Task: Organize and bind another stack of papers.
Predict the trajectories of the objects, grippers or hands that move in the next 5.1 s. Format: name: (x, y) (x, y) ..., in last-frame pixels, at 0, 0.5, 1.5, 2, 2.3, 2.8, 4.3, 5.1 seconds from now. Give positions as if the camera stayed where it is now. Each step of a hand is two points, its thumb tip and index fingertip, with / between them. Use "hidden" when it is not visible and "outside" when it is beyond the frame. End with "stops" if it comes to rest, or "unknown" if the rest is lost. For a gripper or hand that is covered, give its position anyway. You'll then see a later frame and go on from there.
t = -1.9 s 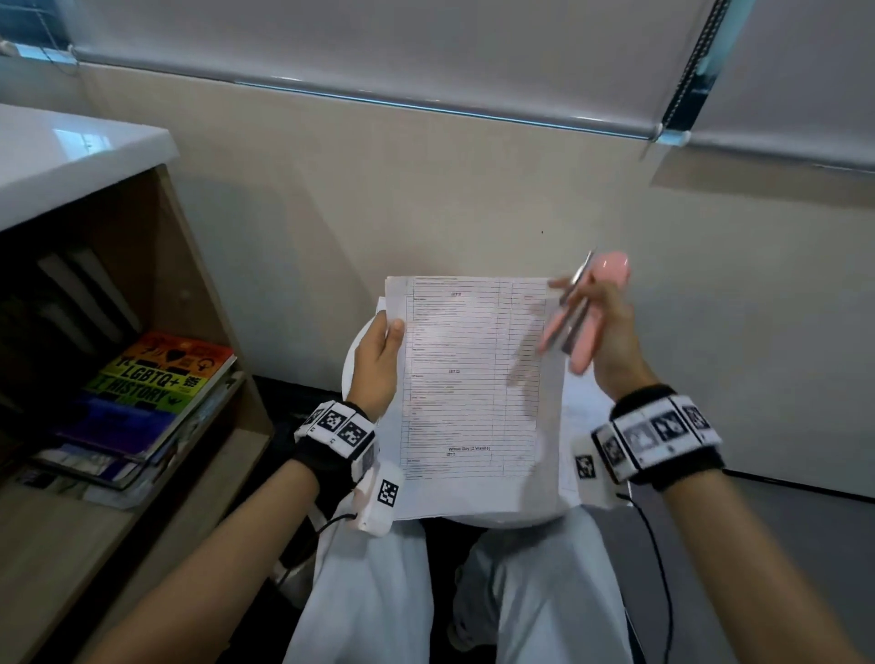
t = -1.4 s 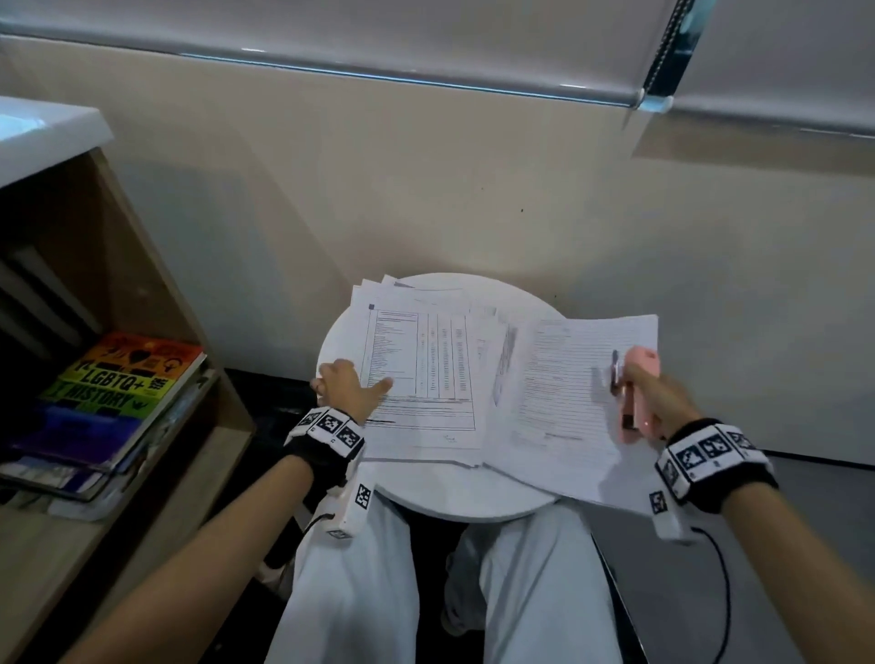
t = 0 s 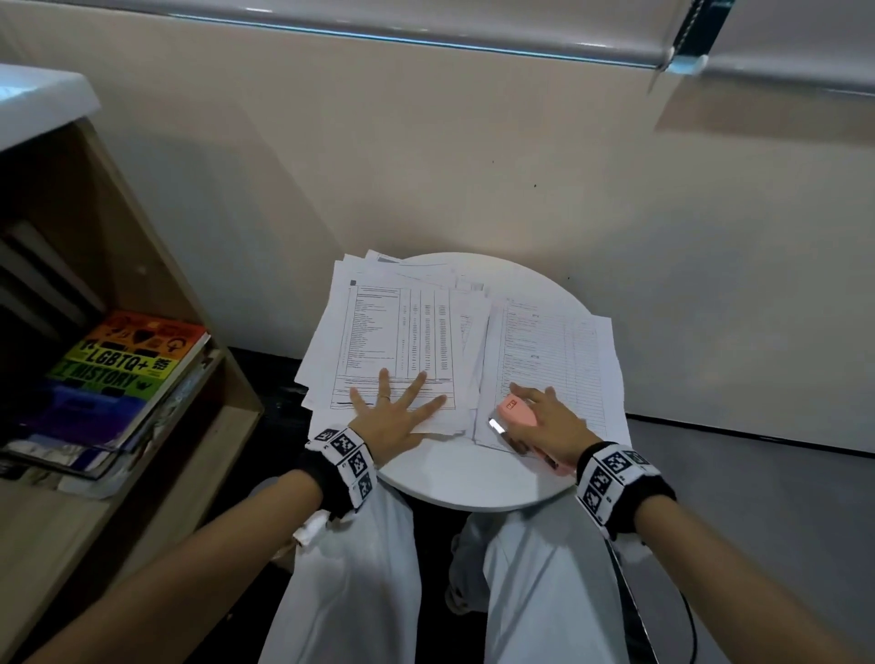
pink stapler: (526, 427) (522, 426) (529, 417) (558, 402) (582, 368) (445, 413) (430, 368) (490, 383)
paper set with boxed table form: (402, 356) (403, 354) (414, 379) (424, 467) (430, 451) (448, 481) (449, 488) (455, 486)
left hand: (423, 440)/(440, 396) (412, 401)/(427, 370) (437, 400)/(444, 402) (368, 451)/(323, 429) (366, 438)/(362, 431) (387, 466)/(344, 414) (412, 432)/(400, 379) (466, 436)/(462, 383)
right hand: (493, 424)/(509, 385) (490, 421)/(508, 384) (499, 408)/(507, 404) (541, 387)/(539, 399) (563, 354)/(563, 359) (431, 404)/(441, 400) (421, 363)/(440, 353) (483, 386)/(499, 373)

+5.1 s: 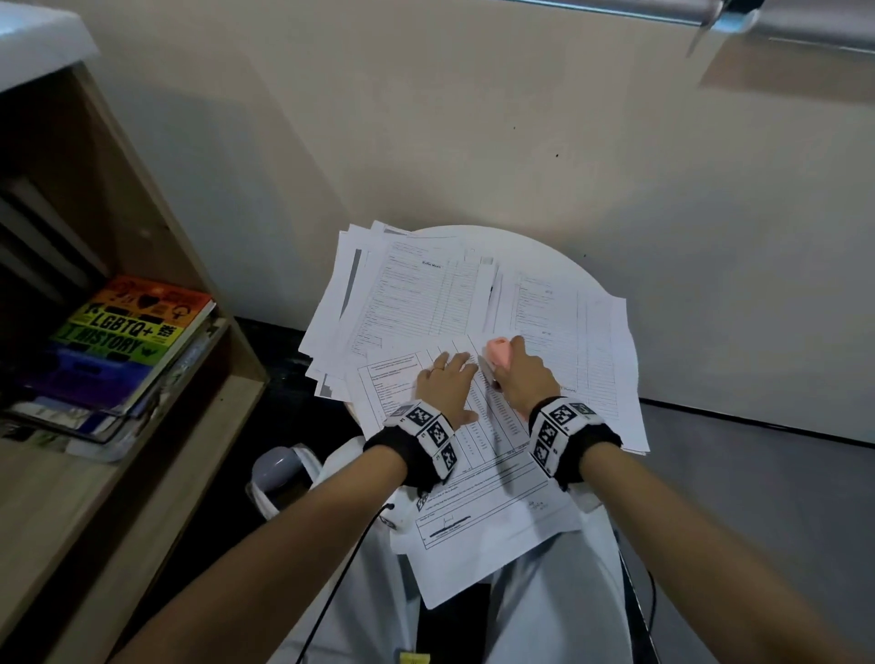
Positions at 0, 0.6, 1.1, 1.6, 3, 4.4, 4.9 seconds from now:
pink stapler: (502, 361) (492, 353) (502, 329) (457, 340) (481, 387) (569, 411) (588, 387)
paper set with boxed table form: (462, 463) (460, 464) (460, 464) (465, 464) (462, 453) (495, 448) (482, 462)
left hand: (475, 414)/(473, 361) (477, 415)/(476, 363) (478, 414)/(477, 361) (439, 354)/(439, 353) (270, 408)/(274, 424) (438, 383)/(433, 379) (437, 376)/(434, 362)
right hand: (495, 364)/(511, 352) (489, 363)/(507, 337) (494, 328)/(514, 318) (449, 349)/(460, 323) (464, 377)/(477, 377) (540, 423)/(567, 410) (554, 405)/(568, 391)

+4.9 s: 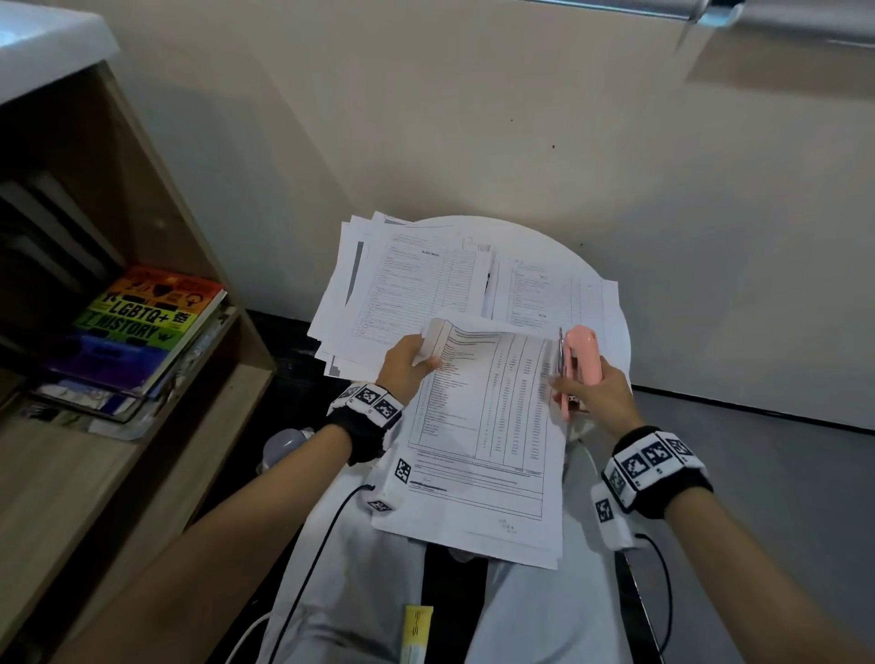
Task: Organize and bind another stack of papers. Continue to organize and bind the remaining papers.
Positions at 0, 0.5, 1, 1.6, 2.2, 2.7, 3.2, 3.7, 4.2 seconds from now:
pink stapler: (581, 364) (548, 349) (560, 306) (595, 249) (482, 143) (454, 151) (589, 323) (649, 343) (594, 341)
paper set with boxed table form: (481, 435) (480, 370) (488, 307) (487, 273) (506, 364) (500, 363) (489, 345) (572, 337) (548, 327)
paper set titled Buffet Menu: (413, 290) (413, 290) hidden hidden hidden hidden hidden (420, 308) (418, 309)
left hand: (439, 355)/(436, 343) (427, 309)/(398, 275) (428, 252)/(417, 237) (408, 226)/(410, 218) (424, 276)/(432, 266) (417, 277)/(427, 271) (410, 280)/(417, 267) (388, 327)/(344, 315) (389, 334)/(339, 316)
right hand: (549, 381)/(563, 369) (523, 377)/(530, 355) (518, 331)/(542, 298) (539, 270)/(572, 248) (463, 95)/(460, 122) (423, 124)/(426, 158) (581, 286)/(565, 302) (628, 320)/(630, 334) (569, 322)/(591, 335)

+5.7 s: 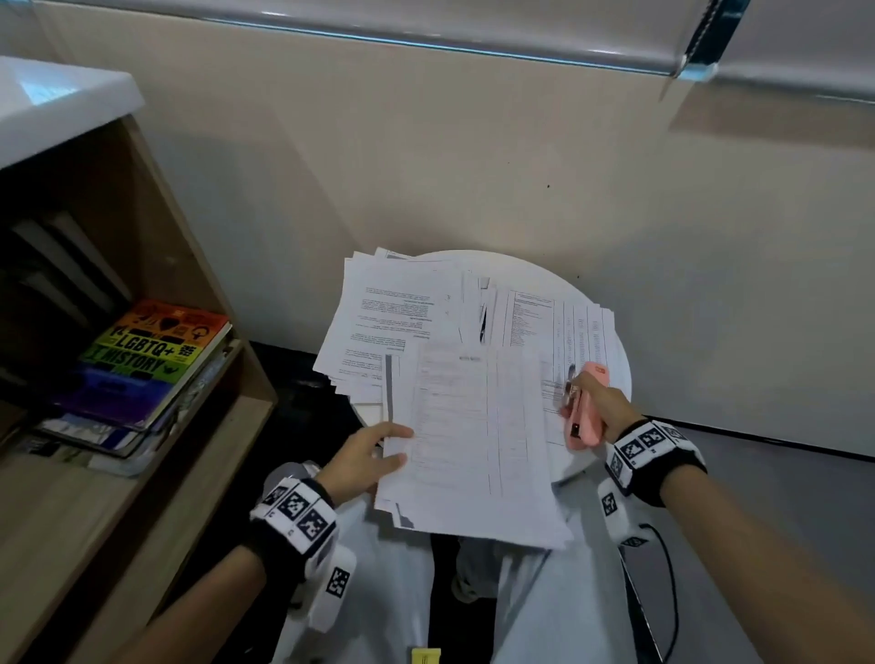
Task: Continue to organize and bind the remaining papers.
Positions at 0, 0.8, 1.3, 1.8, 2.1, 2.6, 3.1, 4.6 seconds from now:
pink stapler: (588, 403) (445, 373) (448, 364) (450, 374) (446, 372) (440, 360) (452, 352) (506, 366)
left hand: (405, 457)/(412, 437) (413, 418)/(405, 364) (414, 423)/(419, 360) (411, 425)/(423, 358) (412, 424)/(421, 359) (415, 423)/(419, 358) (415, 421)/(421, 356) (491, 417)/(491, 369)
right hand: (572, 383)/(572, 389) (429, 364)/(451, 355) (433, 356)/(458, 351) (441, 371)/(461, 360) (437, 372)/(458, 361) (436, 374)/(453, 347) (444, 347)/(463, 343) (501, 377)/(521, 353)

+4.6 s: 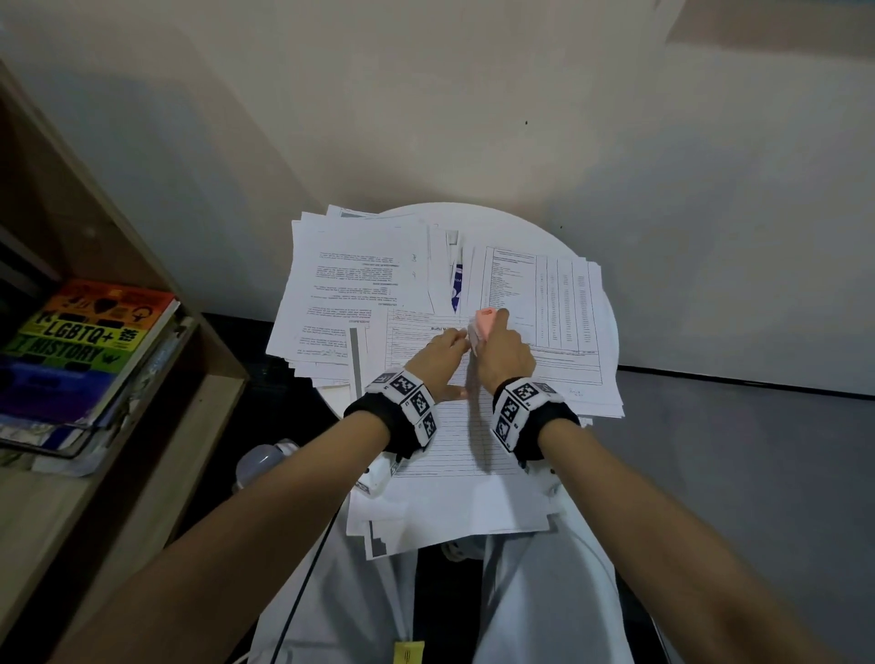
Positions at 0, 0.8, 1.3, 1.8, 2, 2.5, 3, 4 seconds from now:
pink stapler: (484, 333) (463, 318) (407, 364) (469, 376) (473, 373) (465, 376) (466, 376) (525, 398)
paper set titled Buffet Menu: (455, 424) (450, 425) (450, 425) (462, 413) (465, 412) (460, 416) (434, 421) (470, 433)
left hand: (470, 390)/(468, 337) (446, 331)/(445, 327) (309, 346)/(312, 351) (251, 476)/(253, 483) (252, 475)/(246, 488) (263, 464)/(255, 472) (368, 370)/(362, 356) (395, 397)/(390, 395)
right hand: (479, 346)/(501, 318) (455, 329)/(470, 306) (398, 374)/(412, 346) (447, 361)/(472, 349) (448, 359)/(474, 346) (446, 365)/(466, 349) (445, 372)/(464, 365) (506, 392)/(522, 395)

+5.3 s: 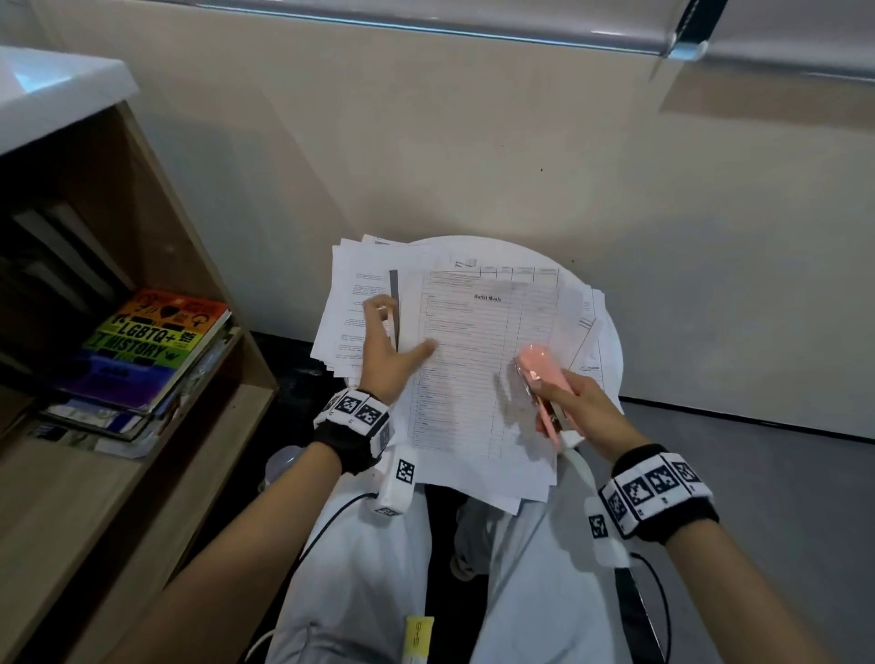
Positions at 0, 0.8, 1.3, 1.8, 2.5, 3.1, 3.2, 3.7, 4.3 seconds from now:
pink stapler: (545, 389) (568, 324) (552, 306) (544, 317) (560, 398) (539, 432) (549, 402) (546, 352) (546, 336)
paper set titled Buffet Menu: (481, 381) (477, 330) (478, 301) (483, 298) (455, 463) (468, 424) (475, 384) (478, 327) (481, 325)
left hand: (439, 343)/(403, 304) (409, 275)/(414, 261) (405, 256)/(379, 229) (404, 254)/(408, 246) (412, 419)/(357, 382) (420, 387)/(418, 368) (419, 359)/(414, 335) (417, 301)/(390, 275) (404, 270)/(401, 256)
right hand: (533, 382)/(528, 388) (556, 324)/(556, 331) (543, 312)/(535, 286) (530, 317)/(529, 307) (548, 392)/(544, 396) (527, 420)/(523, 425) (536, 392)/(528, 388) (529, 348)/(530, 327) (528, 334)/(526, 318)

